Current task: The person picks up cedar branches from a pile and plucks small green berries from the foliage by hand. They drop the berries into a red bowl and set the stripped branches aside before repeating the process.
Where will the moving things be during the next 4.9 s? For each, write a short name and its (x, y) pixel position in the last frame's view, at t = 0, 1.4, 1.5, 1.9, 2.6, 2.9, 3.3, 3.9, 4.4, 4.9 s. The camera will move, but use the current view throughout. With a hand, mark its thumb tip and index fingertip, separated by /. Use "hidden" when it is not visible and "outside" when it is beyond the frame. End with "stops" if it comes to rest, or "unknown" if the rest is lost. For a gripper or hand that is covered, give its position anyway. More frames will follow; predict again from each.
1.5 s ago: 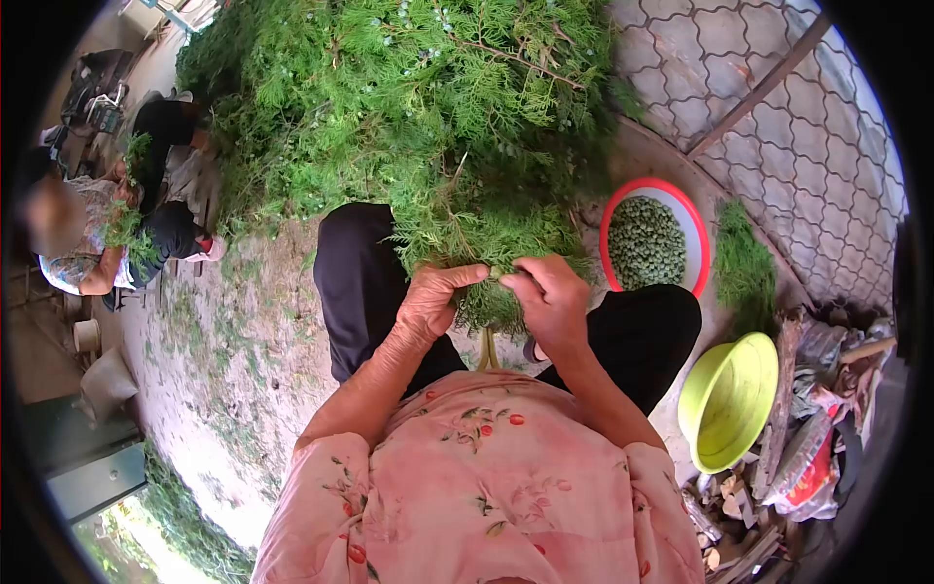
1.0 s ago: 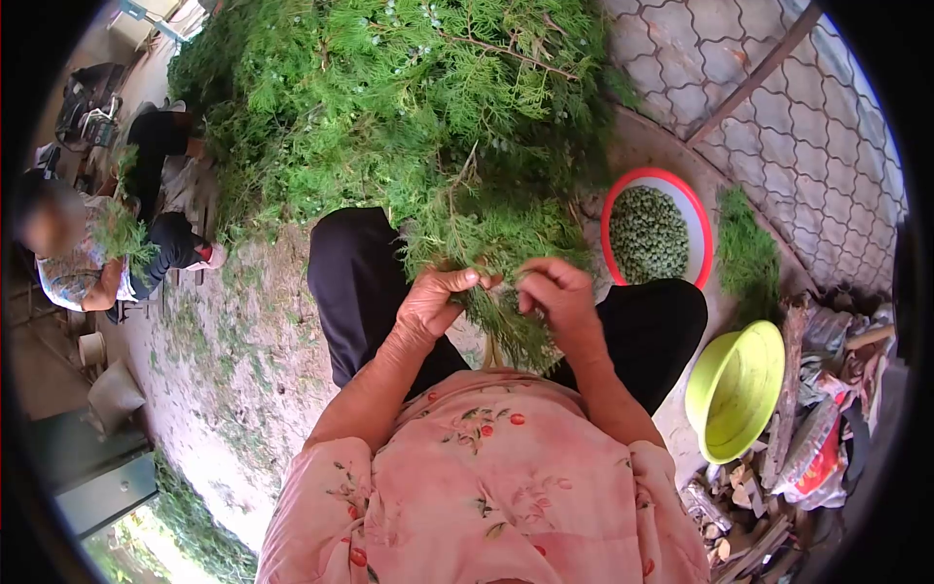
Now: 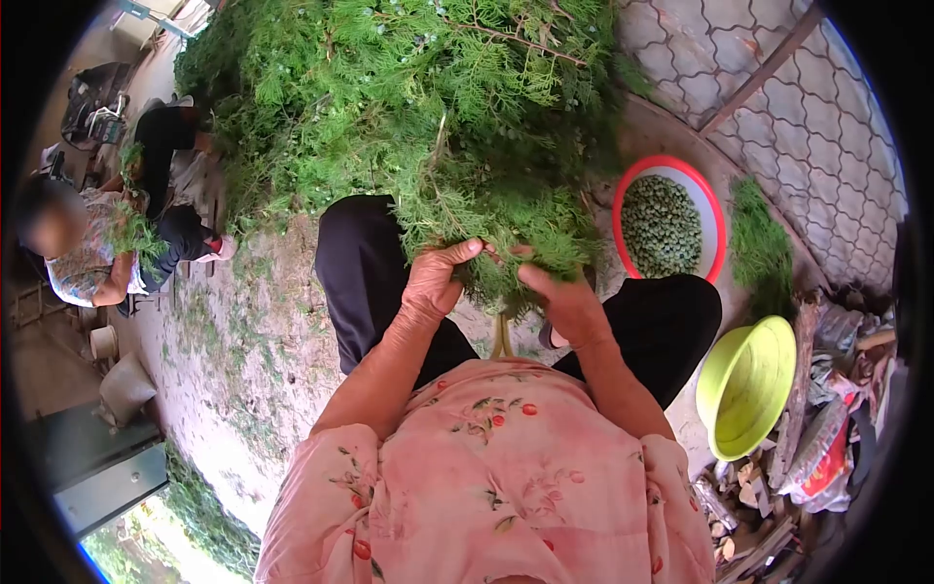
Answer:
leafy cedar branch: (479, 241) (437, 258) (450, 252) (191, 417) hidden hidden hidden hidden hidden hidden
thin cedar branch: hidden hidden hidden hidden hidden hidden hidden hidden (338, 117) (461, 176)
left hand: (472, 234)/(473, 226) (395, 296)/(400, 270) (410, 301)/(408, 277) (183, 440)/(181, 432) (312, 162)/(315, 158) (363, 150)/(368, 143) (467, 146)/(476, 134) (281, 161)/(271, 146) (312, 132)/(311, 116) (475, 295)/(497, 268)
right hand: (520, 280)/(522, 249) (563, 263)/(558, 259) (562, 265)/(557, 261) (560, 269)/(557, 265) (546, 272)/(542, 269) (545, 272)/(541, 268) (495, 234)/(505, 215) (495, 238)/(493, 231) (513, 254)/(510, 249) (515, 168)/(480, 165)

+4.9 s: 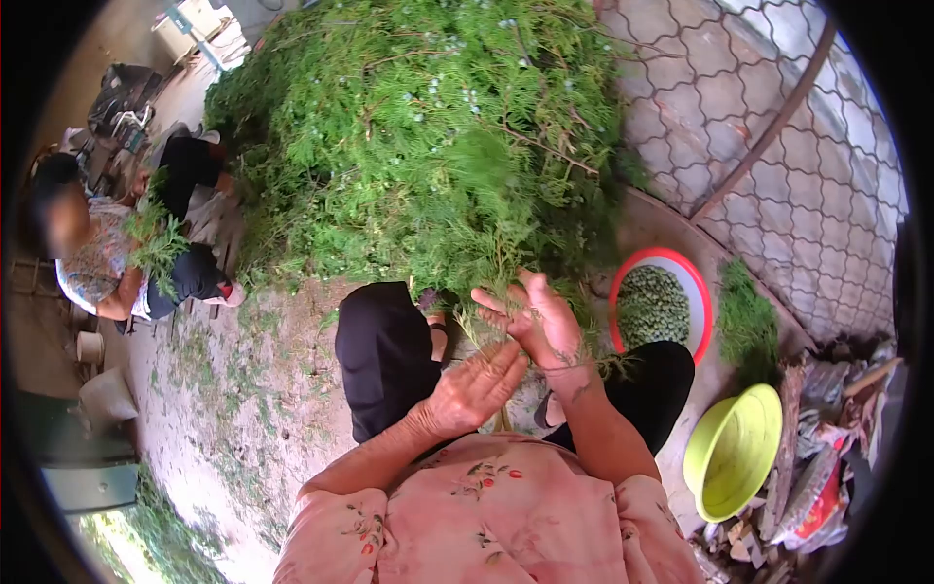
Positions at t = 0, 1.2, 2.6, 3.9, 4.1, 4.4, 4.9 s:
thin cedar branch: (493, 277) (448, 274) (483, 292) (471, 290) (471, 292) (466, 289) (495, 303)
left hand: (497, 378)/(519, 358) (484, 297)/(481, 304) (512, 324)/(515, 317) (503, 295)/(500, 288) (504, 297)/(502, 288) (503, 293)/(501, 290) (505, 306)/(502, 288)
right hand: (539, 275)/(508, 268) (655, 307)/(653, 292) (547, 264)/(539, 269) (528, 284)/(525, 282) (515, 291)/(512, 290) (535, 286)/(533, 281) (514, 296)/(519, 287)

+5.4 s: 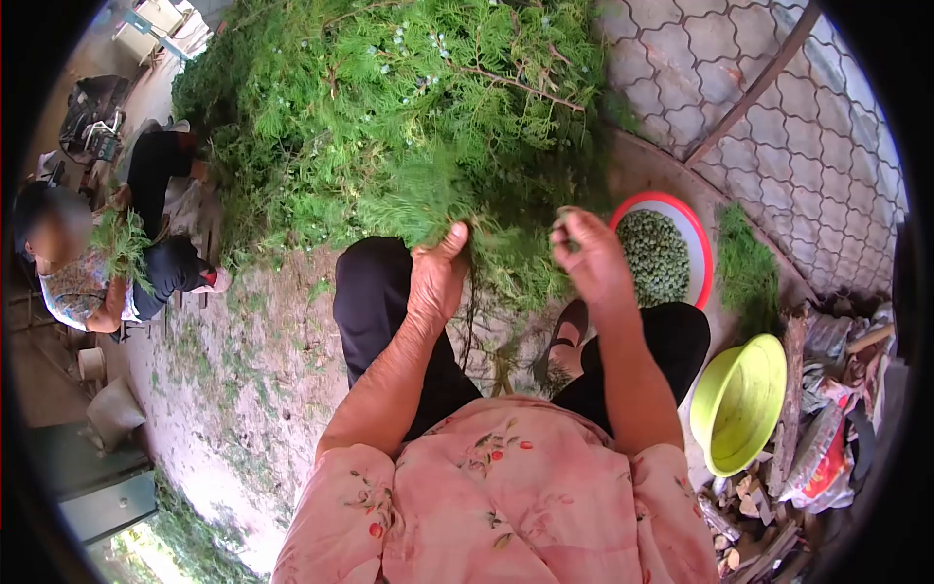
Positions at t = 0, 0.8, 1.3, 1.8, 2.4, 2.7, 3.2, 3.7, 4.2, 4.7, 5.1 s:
thin cedar branch: (450, 234) (454, 250) (403, 152) (215, 216) hidden hidden hidden hidden hidden hidden hidden
long-stemmed cedar branch with berries: (467, 70) (467, 70) (467, 70) (467, 70) (467, 70) (467, 70) (450, 84) (452, 133) (438, 164) (451, 204) (455, 203)
left hand: (462, 225)/(469, 211) (421, 203)/(436, 192) (357, 129)/(385, 122) (200, 238)/(200, 217) (167, 430)/(169, 427) (317, 253)/(324, 239) (407, 213)/(415, 200) (449, 208)/(456, 206) (433, 203)/(424, 215) (462, 234)/(462, 226) (468, 247)/(460, 232)
right hand: (573, 218)/(565, 216) (535, 302)/(523, 304) (563, 296)/(559, 298) (542, 313)/(539, 309) (564, 213)/(561, 208) (580, 105)/(586, 101) (559, 148)/(551, 161) (562, 218)/(553, 227) (530, 310)/(522, 312) (508, 355)/(501, 348) (535, 321)/(531, 328)

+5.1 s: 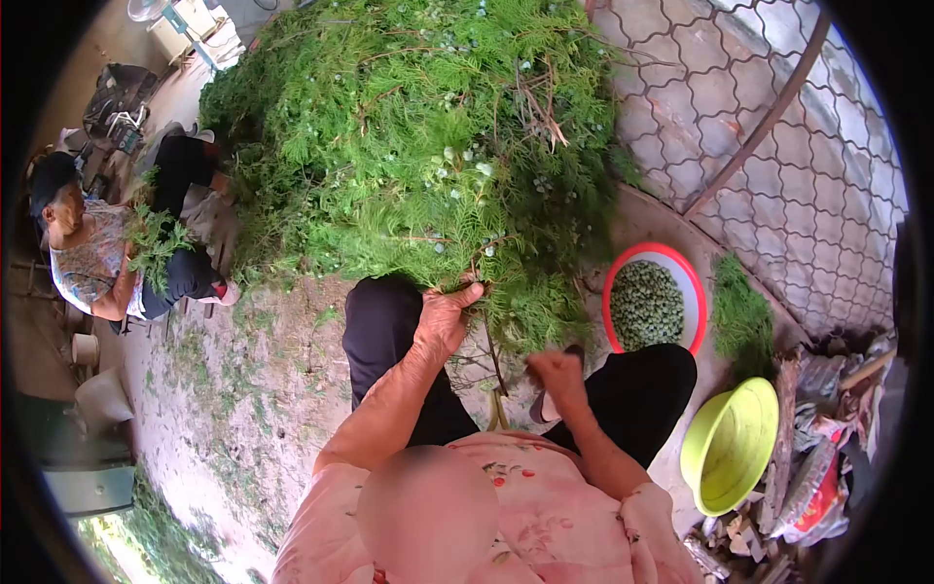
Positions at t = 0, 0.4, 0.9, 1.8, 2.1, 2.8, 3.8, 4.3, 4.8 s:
long-stemmed cedar branch with berries: (470, 245) (480, 242) (483, 244) (491, 259) (494, 262) (490, 262) (494, 267) (492, 266) (473, 261)
left hand: (479, 286)/(472, 272) (494, 291)/(493, 274) (484, 273)/(486, 281) (471, 264)/(479, 275) (470, 268)/(479, 278) (463, 271)/(472, 286) (467, 276)/(473, 289) (467, 274)/(474, 287) (461, 270)/(469, 283)
right hand: (534, 358)/(530, 364) (509, 262)/(518, 255) (519, 264)/(519, 258) (583, 243)/(567, 245) (570, 250)/(563, 253) (557, 269)/(553, 260) (572, 271)/(573, 262) (553, 263)/(551, 258) (599, 273)/(599, 270)

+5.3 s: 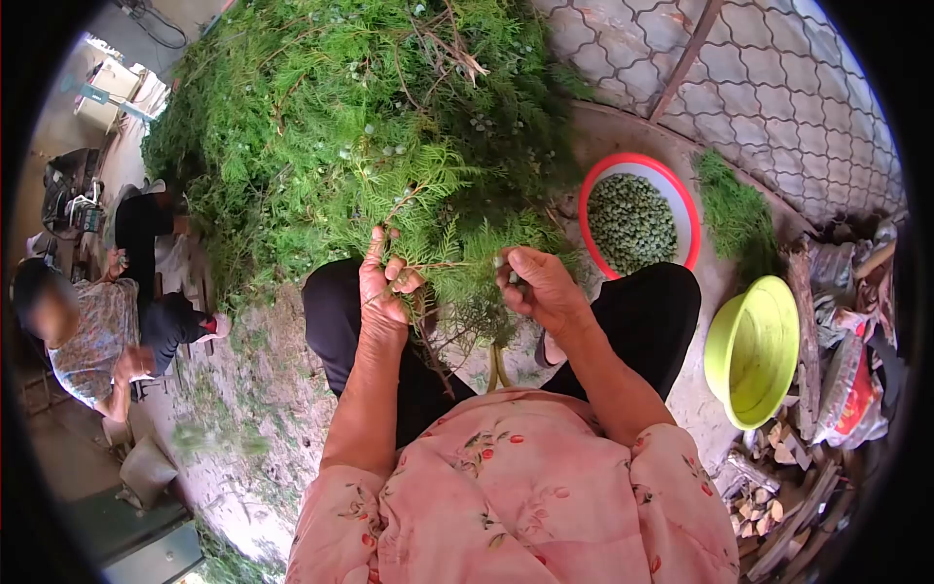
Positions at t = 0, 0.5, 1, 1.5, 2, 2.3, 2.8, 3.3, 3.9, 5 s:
long-stemmed cedar branch with berries: (412, 226) (412, 233) (406, 229) (405, 222) (423, 219) (446, 226) stops
left hand: (374, 230)/(390, 235) (373, 230)/(391, 235) (364, 238)/(382, 233) (362, 237)/(378, 229) (402, 228)/(417, 235) (430, 233)/(443, 237) (438, 236)/(446, 243) (440, 237)/(442, 243) (430, 238)/(432, 247) (445, 243)/(452, 247)
right hand: (512, 253)/(501, 260) (502, 234)/(493, 239) (554, 202)/(551, 195) (637, 210)/(627, 207) (600, 189)/(591, 184) (499, 213)/(493, 203) (486, 229)/(483, 204) (482, 237)/(483, 216) (521, 225)/(524, 221) (477, 244)/(469, 226)

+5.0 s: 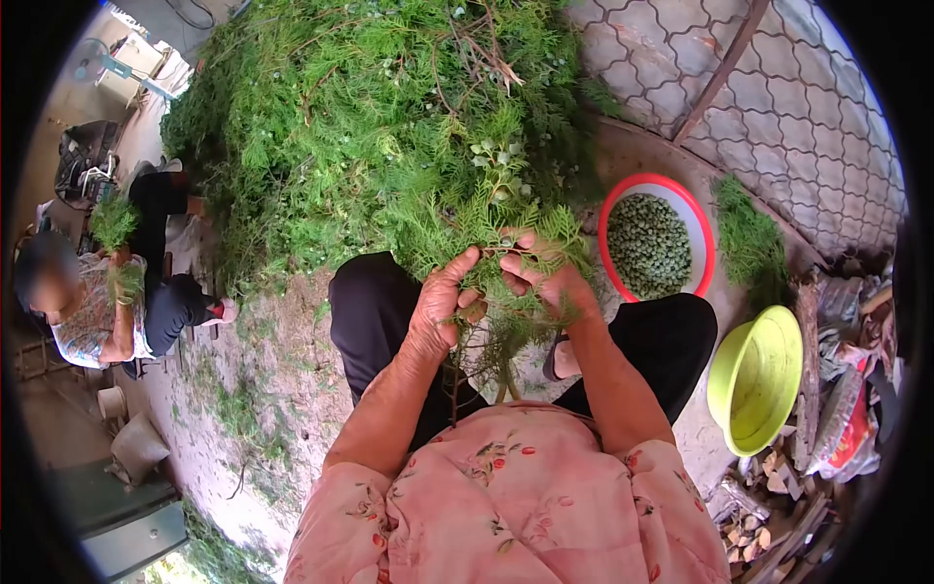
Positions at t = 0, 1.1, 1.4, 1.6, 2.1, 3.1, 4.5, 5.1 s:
long-stemmed cedar branch with berries: (476, 241) (454, 236) (459, 235) (466, 231) (465, 234) (451, 224) (469, 242) (472, 241)
left hand: (473, 252)/(479, 256) (442, 239)/(450, 245) (447, 238)/(454, 245) (452, 236)/(460, 241) (452, 235)/(460, 242) (423, 227)/(444, 226) (512, 282)/(506, 272) (499, 271)/(499, 262)
right hand: (507, 256)/(499, 237) (667, 233)/(656, 230) (678, 244)/(687, 239) (578, 264)/(573, 249) (521, 275)/(518, 265) (538, 295)/(533, 311) (525, 287)/(527, 276) (508, 297)/(503, 279)

